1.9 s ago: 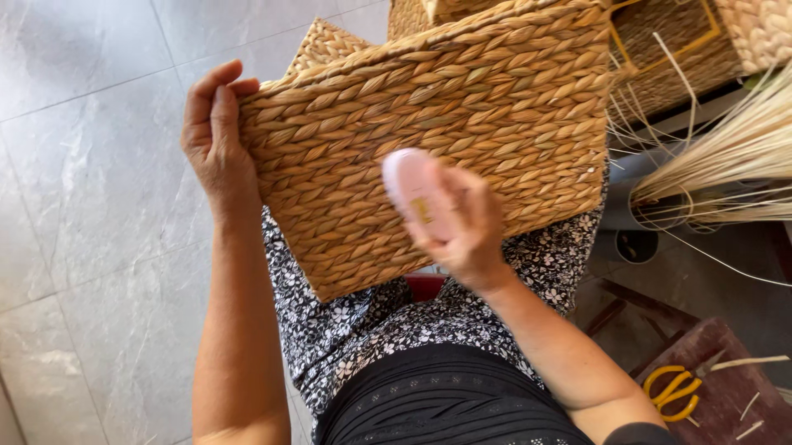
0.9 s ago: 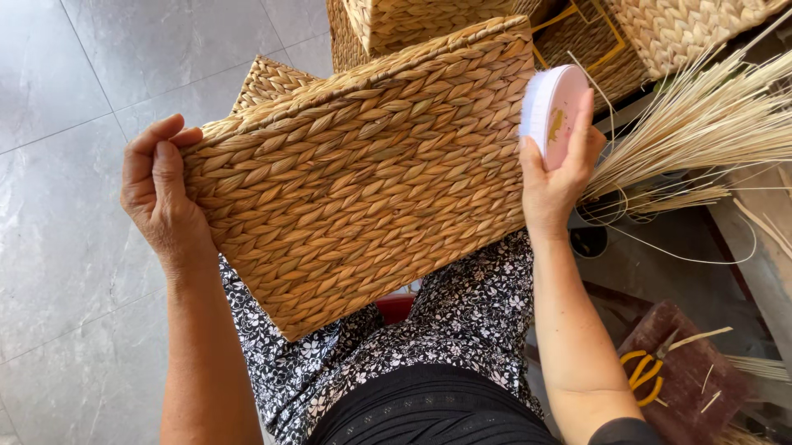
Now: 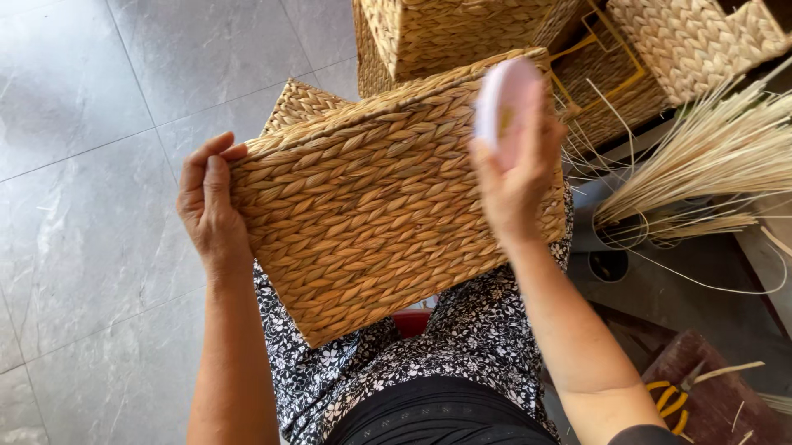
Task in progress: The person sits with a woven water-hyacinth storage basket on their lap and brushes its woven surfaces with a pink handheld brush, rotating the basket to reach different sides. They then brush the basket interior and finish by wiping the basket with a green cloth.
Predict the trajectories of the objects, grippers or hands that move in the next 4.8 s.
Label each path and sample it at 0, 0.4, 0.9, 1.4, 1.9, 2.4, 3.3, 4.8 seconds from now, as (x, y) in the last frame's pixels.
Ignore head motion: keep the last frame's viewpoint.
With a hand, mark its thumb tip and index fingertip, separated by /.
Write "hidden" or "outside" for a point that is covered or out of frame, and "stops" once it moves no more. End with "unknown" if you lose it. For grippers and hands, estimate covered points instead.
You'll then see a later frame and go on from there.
woven water-hyacinth basket: (396, 192) (402, 193) (411, 192) (412, 190) (414, 186) (410, 190) (400, 188) (378, 185)
pink handheld brush: (507, 114) (333, 173) (346, 167) (420, 151) (260, 243) (514, 152) (585, 152) (581, 158)
left hand: (214, 159)/(226, 142) (205, 163)/(221, 143) (202, 161)/(237, 135) (158, 181)/(227, 143) (163, 162)/(228, 135) (198, 156)/(242, 134) (198, 150)/(226, 136) unknown
right hand: (475, 134)/(531, 93) (327, 207)/(345, 149) (334, 197)/(363, 147) (407, 170)/(435, 129) (270, 276)/(274, 212) (482, 177)/(535, 142) (558, 169)/(623, 135) (569, 176)/(618, 147)

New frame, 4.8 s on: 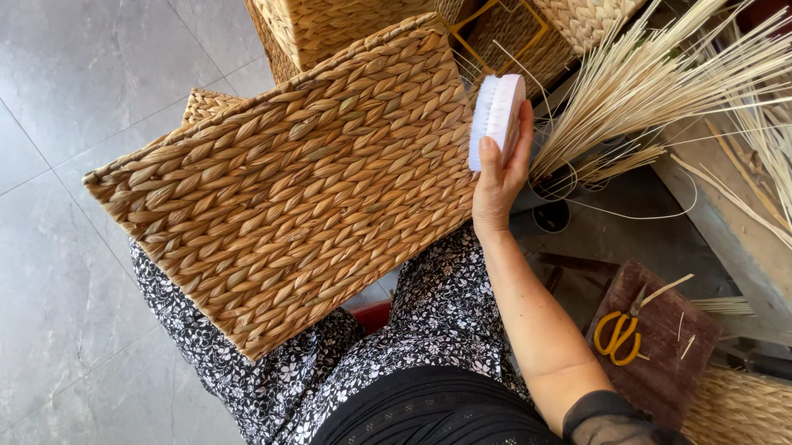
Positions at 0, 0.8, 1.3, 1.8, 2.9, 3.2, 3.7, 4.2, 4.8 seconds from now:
woven water-hyacinth basket: (303, 185) (306, 182) (309, 193) (345, 214) (314, 233) (328, 198) (338, 198) (341, 194) (326, 201)
pink handheld brush: (496, 121) (498, 120) (507, 144) hidden (490, 148) (509, 139) (383, 252) (384, 229) (274, 293)
right hand: (488, 141)/(528, 104) (490, 141)/(530, 106) (500, 164)/(539, 128) (536, 187)/(538, 147) (495, 171)/(488, 144) (516, 149)/(515, 121) (403, 298)/(408, 229) (384, 252)/(379, 208) (283, 320)/(261, 279)

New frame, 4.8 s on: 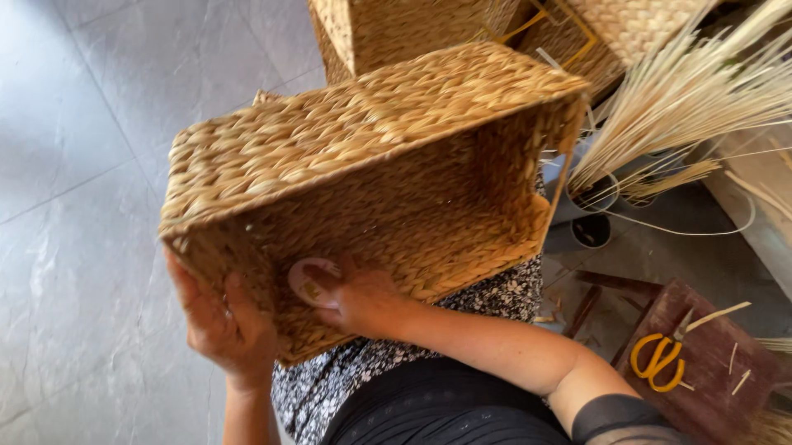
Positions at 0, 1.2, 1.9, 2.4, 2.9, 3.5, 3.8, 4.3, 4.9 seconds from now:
woven water-hyacinth basket: (371, 200) (367, 203) (394, 182) (418, 180) (423, 176) (410, 178) (415, 171) (416, 168) (404, 184)
pink handheld brush: (317, 283) (442, 215) (357, 254) (362, 256) (364, 254) (339, 263) (459, 205) (341, 261) (449, 213)
left hand: (227, 276)/(165, 255) (229, 262)/(167, 236) (287, 269)/(240, 234) unknown
right hand: (323, 310)/(306, 269) (428, 222)/(437, 196) (355, 280)/(347, 241) (361, 278)/(355, 233) (369, 277)/(363, 237) (341, 285)/(326, 243) (446, 221)/(457, 204) (346, 283)/(332, 246) (441, 227)/(463, 224)

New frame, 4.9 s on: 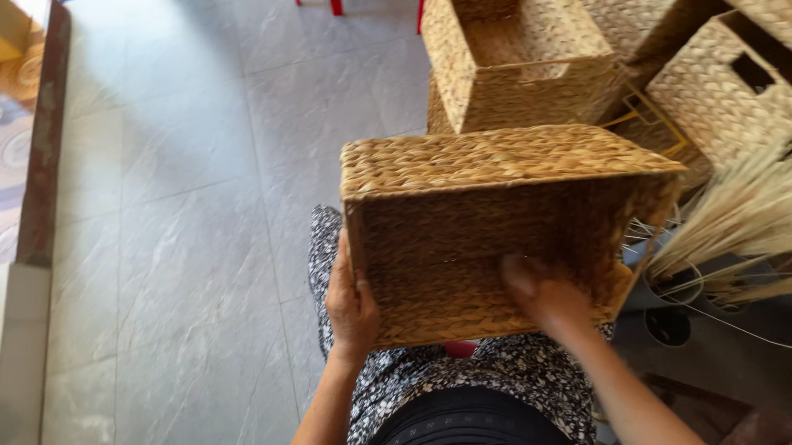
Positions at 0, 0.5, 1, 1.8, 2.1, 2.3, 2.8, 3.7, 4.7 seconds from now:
woven water-hyacinth basket: (495, 235) (470, 239) (468, 239) (486, 239) (478, 236) (482, 237) (493, 234) (494, 233) (497, 228)
pink handheld brush: (521, 278) (450, 288) (450, 298) (495, 284) (393, 300) (469, 285) (450, 286) (440, 292) (405, 299)
left hand: (354, 272)/(344, 232) (341, 282)/(324, 244) (341, 278)/(326, 241) (352, 270)/(339, 234) (347, 272)/(333, 236) (352, 276)/(338, 239) (355, 268)/(343, 230) stops
right hand: (511, 290)/(532, 293) (450, 308)/(432, 291) (431, 310)/(428, 271) (485, 305)/(492, 268) (386, 324)/(386, 282) (469, 302)/(464, 272) (439, 302)/(438, 273) (426, 306)/(421, 275) (403, 323)/(401, 283)

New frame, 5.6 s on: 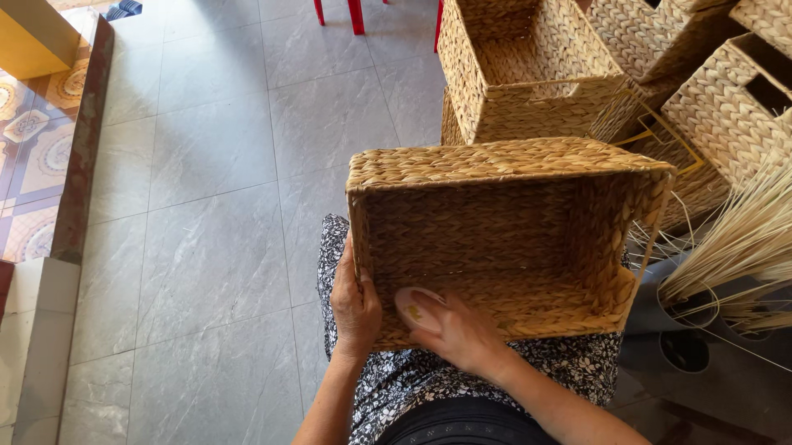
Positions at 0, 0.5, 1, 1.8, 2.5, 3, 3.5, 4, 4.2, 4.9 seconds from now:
woven water-hyacinth basket: (501, 241) (509, 244) (506, 240) (511, 239) (517, 237) (519, 241) (509, 240) (515, 241) stops
pink handheld brush: (422, 311) (558, 292) (444, 311) (419, 301) (435, 301) (566, 281) (432, 318) (542, 296) (425, 307) (531, 277)
left hand: (359, 270)/(351, 233) (369, 273)/(359, 236) (364, 272)/(353, 235) (366, 269)/(356, 230) (370, 271)/(358, 229) (376, 272)/(365, 235) (365, 268)/(354, 233) (372, 267)/(361, 231) (365, 267)/(354, 229) (369, 277)/(357, 232)
right hand: (417, 334)/(419, 291) (546, 301)/(555, 272) (443, 326)/(427, 293) (417, 314)/(420, 283) (430, 308)/(432, 288) (548, 290)/(564, 256) (430, 342)/(429, 301) (527, 309)/(532, 280) (420, 325)/(416, 287) (519, 285)/(531, 259)

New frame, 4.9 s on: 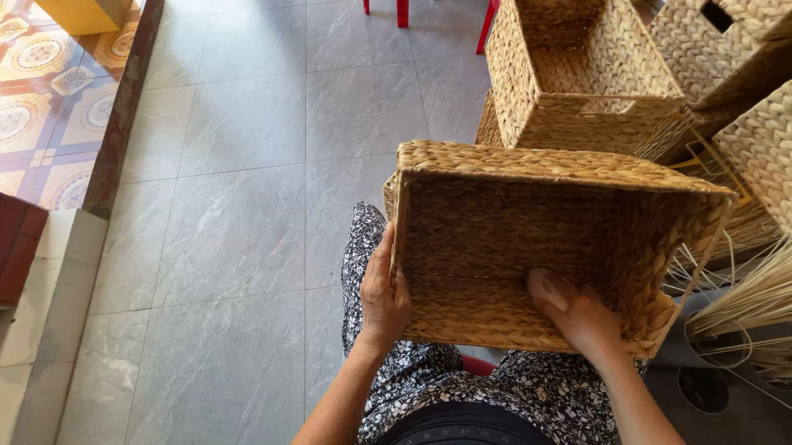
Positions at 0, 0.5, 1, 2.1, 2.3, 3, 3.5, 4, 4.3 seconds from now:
woven water-hyacinth basket: (547, 247) (527, 241) (526, 243) (531, 273) (525, 303) (520, 309) (523, 321) (497, 323) (496, 323)
pink handheld brush: (551, 293) (426, 212) (572, 217) (600, 244) (601, 270) (396, 296) (579, 295) (410, 323) (572, 326)
left hand: (393, 270)/(388, 224) (385, 259)/(381, 209) (390, 265)/(389, 210) (385, 286)/(382, 227) (370, 316)/(368, 252) (372, 318)/(371, 260) (369, 335)/(365, 274) (347, 349)/(337, 287) (357, 349)/(347, 283)
right hand: (538, 299)/(552, 274) (428, 242)/(438, 191) (553, 236)/(590, 193) (587, 276)/(619, 218) (594, 308)/(618, 249) (401, 328)/(398, 270) (565, 329)/(592, 277) (415, 364)/(405, 308) (565, 355)/(576, 312)

